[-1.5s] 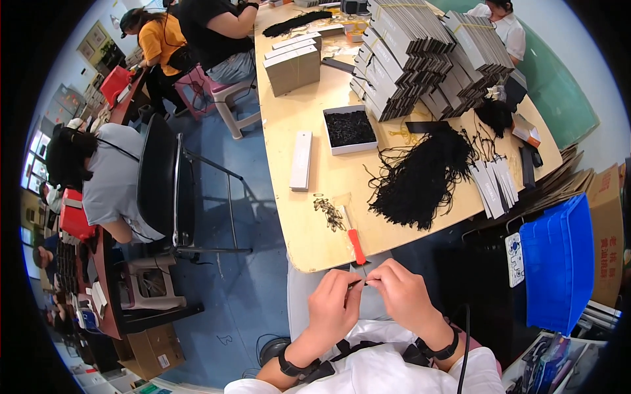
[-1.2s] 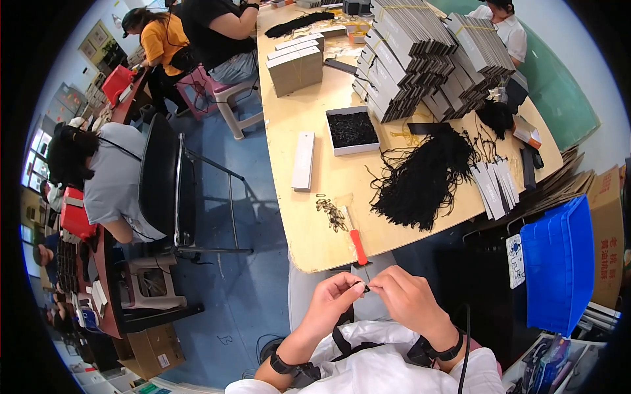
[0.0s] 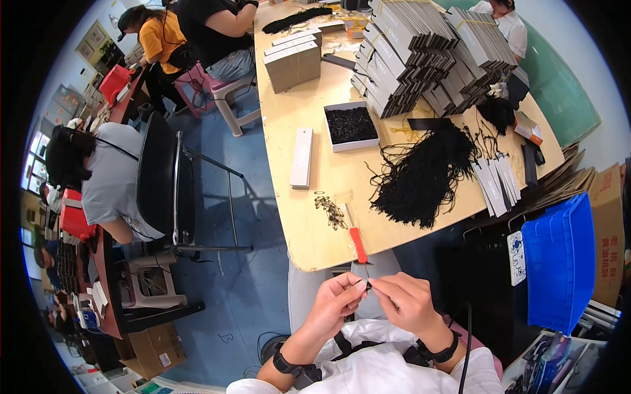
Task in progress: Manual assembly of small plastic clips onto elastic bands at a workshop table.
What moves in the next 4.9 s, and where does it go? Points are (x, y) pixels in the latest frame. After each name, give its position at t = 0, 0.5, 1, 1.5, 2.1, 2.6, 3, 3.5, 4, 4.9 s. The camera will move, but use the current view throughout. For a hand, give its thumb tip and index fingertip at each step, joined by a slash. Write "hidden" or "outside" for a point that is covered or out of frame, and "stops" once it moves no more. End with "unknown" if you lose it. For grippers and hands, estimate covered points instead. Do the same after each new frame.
black elastic cord with clip: (368, 286) (371, 288) (372, 291) (372, 290) (374, 292) (377, 297) (377, 292) (372, 293) (371, 300) (382, 274)
left hand: (362, 283)/(364, 287) (365, 287)/(368, 287) (367, 291)/(371, 291) (364, 290)/(370, 290) (365, 287)/(372, 287) (364, 294)/(369, 293) (351, 301)/(355, 290) (324, 292)/(334, 288) (336, 300)/(339, 292) (359, 285)/(357, 277)
right hand: (380, 289)/(377, 281) (382, 290)/(380, 283) (381, 291)/(381, 286) (381, 291)/(382, 285) (376, 294)/(376, 284) (382, 297)/(383, 290) (399, 284)/(400, 280) (398, 283)/(397, 281) (399, 295)/(398, 293) (410, 269)/(410, 268)

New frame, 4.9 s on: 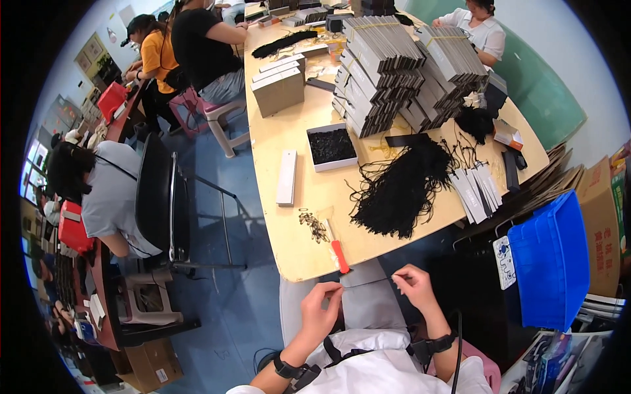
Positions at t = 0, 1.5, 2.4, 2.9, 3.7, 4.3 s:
black elastic cord with clip: (367, 284) (368, 296) (369, 308) (368, 311) hidden hidden
paired black and white hang tag: hidden hidden hidden (347, 323) (416, 228) (463, 190)
left hand: (344, 294)/(342, 287) (352, 299)/(348, 297) (361, 315)/(362, 311) (359, 303)/(352, 297) (312, 239)/(312, 228) (313, 246)/(315, 237)
right hand: (395, 279)/(395, 278) (386, 290)/(384, 288) (370, 308)/(371, 302) (355, 320)/(349, 300) (420, 245)/(421, 234) (463, 205)/(472, 188)

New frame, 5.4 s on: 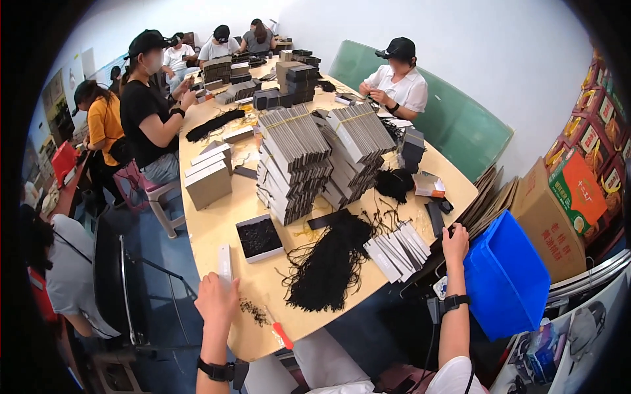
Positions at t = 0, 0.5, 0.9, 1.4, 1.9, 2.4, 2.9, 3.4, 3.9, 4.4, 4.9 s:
stack of white tags: (225, 268) (222, 266) (224, 266) (226, 265) (226, 269) (210, 268) (213, 315) (226, 340) (271, 370) (277, 377) (286, 375)
stack of black tags: (436, 219) (431, 214) (433, 213) (435, 215) (435, 215) (434, 214) (434, 213) (441, 207) (335, 346) (322, 359) (317, 349)
left hand: (236, 282)/(218, 281) (227, 281)/(214, 282) (230, 281)/(216, 282) (233, 281)/(217, 281) (230, 285)/(216, 284) (217, 286)/(206, 281) (229, 328)/(214, 322) (241, 351)/(224, 344) (282, 375)/(265, 372) (288, 383)/(270, 381) (294, 380)/(276, 379)
right hand: (444, 229)/(453, 225) (433, 223)/(443, 223) (436, 221)/(446, 223) (436, 222)/(446, 224) (436, 223)/(445, 225) (436, 221)/(446, 224) (435, 219)/(445, 222) (440, 213)/(448, 213) (341, 354)/(347, 337) (328, 364)/(337, 351) (319, 355)/(329, 343)

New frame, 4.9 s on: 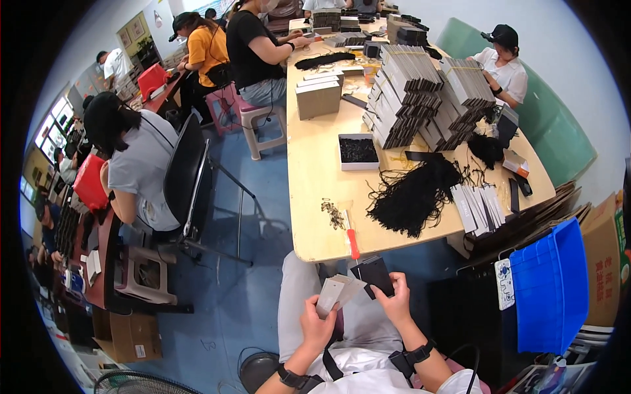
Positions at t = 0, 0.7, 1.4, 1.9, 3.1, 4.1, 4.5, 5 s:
stack of white tags: (334, 294) (337, 283) (330, 294) (338, 293) (336, 292) (311, 286) (333, 297) (332, 295)
stack of black tags: (376, 277) (403, 261) (379, 275) (395, 281) (380, 273) (376, 287) (381, 286) (377, 280)
left hand: (336, 305)/(320, 298) (340, 294)/(326, 286) (331, 303)/(319, 296) (341, 303)/(330, 295) (341, 301)/(332, 293) (320, 293)/(311, 287) (338, 305)/(330, 298) (336, 303)/(329, 297)
right hand: (373, 288)/(386, 278) (393, 273)/(402, 267) (377, 284)/(382, 278) (391, 288)/(395, 282) (378, 277)/(383, 271) (377, 293)/(383, 288) (380, 292)/(387, 287) (377, 286)/(385, 281)

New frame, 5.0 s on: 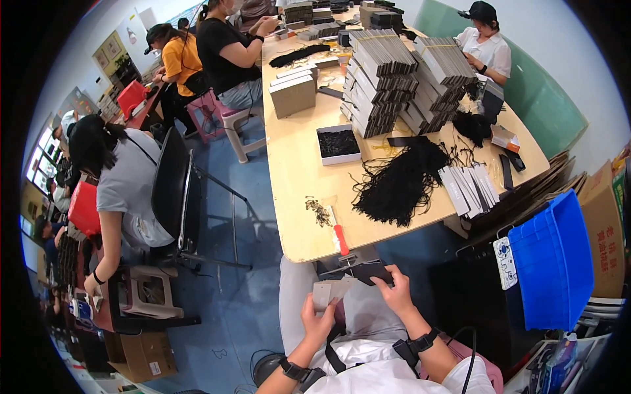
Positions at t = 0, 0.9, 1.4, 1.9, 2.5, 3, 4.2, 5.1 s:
stack of white tags: (328, 293) (328, 285) (307, 285) (323, 294) (329, 281) (317, 290) (319, 291) (320, 278)
left hand: (334, 300)/(326, 295) (340, 294)/(332, 289) (321, 292)/(310, 285) (333, 300)/(323, 292) (339, 290)/(331, 290) (324, 295)/(316, 289) (325, 297)/(318, 289) (329, 287)/(325, 285)

